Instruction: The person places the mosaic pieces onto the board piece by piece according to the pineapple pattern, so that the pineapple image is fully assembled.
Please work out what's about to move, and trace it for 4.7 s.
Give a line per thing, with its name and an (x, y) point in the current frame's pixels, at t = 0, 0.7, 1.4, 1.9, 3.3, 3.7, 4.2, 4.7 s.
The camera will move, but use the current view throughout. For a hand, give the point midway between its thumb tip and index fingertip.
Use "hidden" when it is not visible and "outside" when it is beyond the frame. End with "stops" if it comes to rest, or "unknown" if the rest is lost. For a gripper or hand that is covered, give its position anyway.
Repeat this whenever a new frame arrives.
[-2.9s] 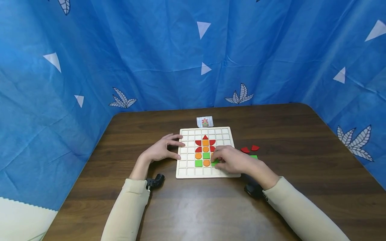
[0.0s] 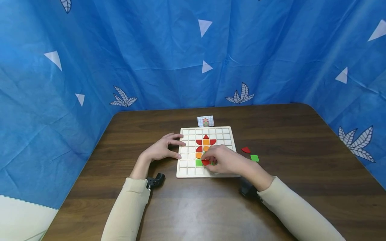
red quarter-circle tile: (206, 162) (200, 170) stops
green square tile: (255, 158) (255, 158) (255, 158) hidden (231, 158) (215, 166) (209, 171) (208, 171)
right hand: (203, 167) (198, 176) (206, 177) (234, 165) (229, 161) (214, 168) (206, 174) (205, 175)

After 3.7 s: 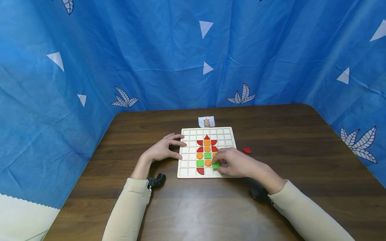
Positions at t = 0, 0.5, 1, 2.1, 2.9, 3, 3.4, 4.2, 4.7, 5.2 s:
green square tile: (216, 166) (209, 171) stops
red quarter-circle tile: (247, 151) (247, 151) (247, 151) (247, 150) (238, 154) (234, 157) (219, 169) (217, 171) stops
right hand: (214, 169) (207, 175) (206, 175) (246, 152) (236, 158) (231, 161) (216, 173) stops

